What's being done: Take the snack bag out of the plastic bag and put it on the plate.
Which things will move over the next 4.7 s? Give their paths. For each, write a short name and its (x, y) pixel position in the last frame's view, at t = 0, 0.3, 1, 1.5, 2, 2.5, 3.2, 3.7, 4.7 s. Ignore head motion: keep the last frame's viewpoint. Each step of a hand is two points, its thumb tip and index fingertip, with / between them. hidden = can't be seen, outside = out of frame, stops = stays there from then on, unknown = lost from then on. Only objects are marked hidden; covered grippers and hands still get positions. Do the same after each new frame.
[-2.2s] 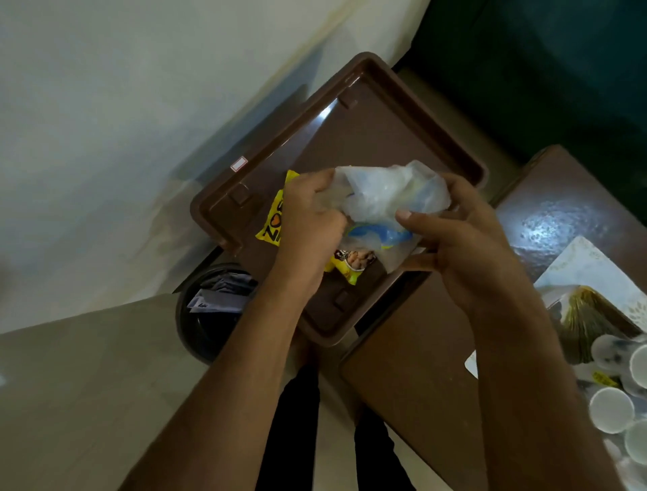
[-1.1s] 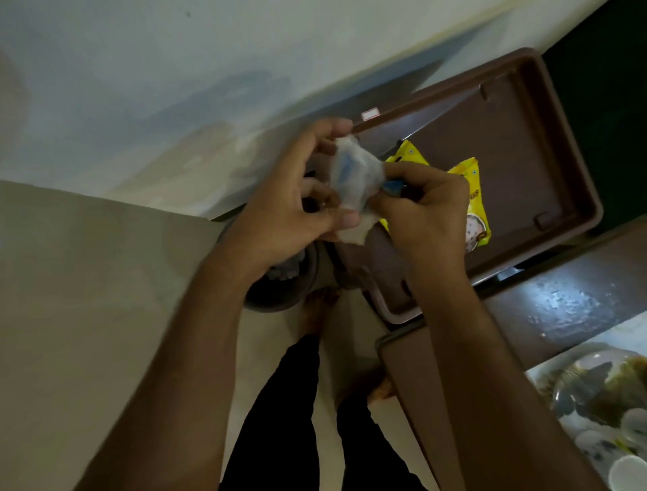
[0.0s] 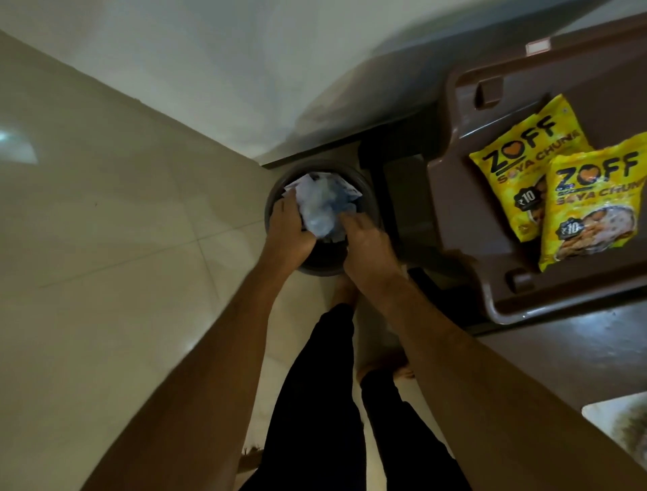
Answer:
translucent white plastic bag: (322, 206) (338, 218) (369, 234) stops
yellow Zoff soya chunks packet: (593, 202) (593, 202) (605, 191) (607, 197) (643, 185) outside outside outside outside
yellow Zoff soya chunks packet: (530, 165) (530, 165) (530, 165) (530, 165) (530, 165) (530, 165) (559, 181) outside outside
left hand: (308, 229)/(299, 200) (333, 219)/(322, 188) (580, 174)/(585, 127) (626, 162)/outside outside outside (585, 179)/(577, 127) outside outside/(636, 146)
right hand: (353, 248)/(342, 213) (358, 242)/(352, 207) (623, 225)/outside (620, 206)/outside outside outside outside (633, 198)/outside outside

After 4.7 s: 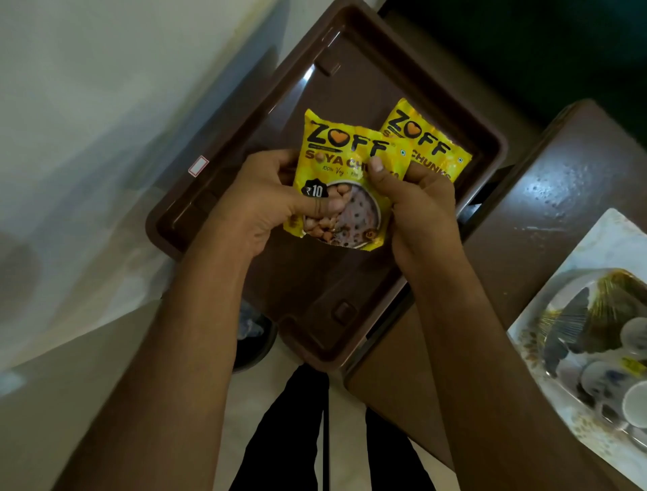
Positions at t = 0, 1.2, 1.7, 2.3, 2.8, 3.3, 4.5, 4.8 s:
yellow Zoff soya chunks packet: (422, 152) (408, 150) (426, 159) (517, 194) outside outside outside outside
yellow Zoff soya chunks packet: (347, 182) (310, 147) (338, 152) (415, 177) (613, 267) outside (626, 337) (619, 336)
left hand: (342, 212)/(331, 172) (308, 150)/(306, 126) (328, 113)/(330, 126) (392, 147)/(383, 138) (562, 215)/(547, 204) outside (629, 305)/(626, 304) (633, 312)/(614, 299)
right hand: (369, 167)/(364, 165) (411, 155)/(455, 122) (452, 144)/(468, 128) (511, 218)/(508, 182) outside outside outside outside

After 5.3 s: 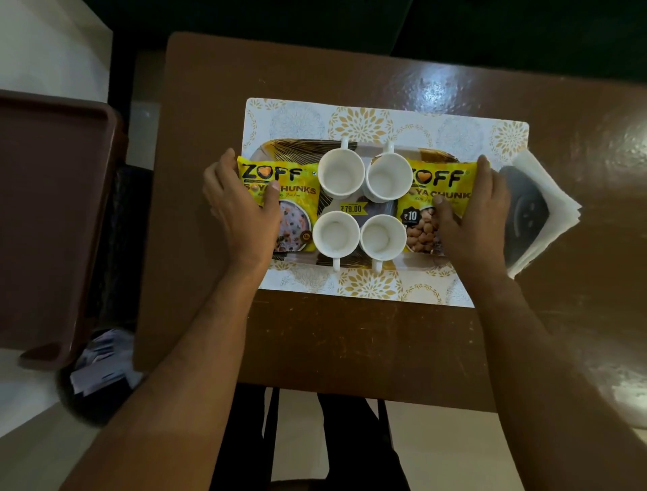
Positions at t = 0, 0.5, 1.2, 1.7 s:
left hand: (276, 181)/(233, 153) (353, 255)/(330, 212) (351, 246)/(327, 202) (298, 199)/(282, 159)
right hand: (441, 197)/(483, 161) (364, 252)/(397, 215) (369, 243)/(400, 210) (421, 210)/(442, 172)

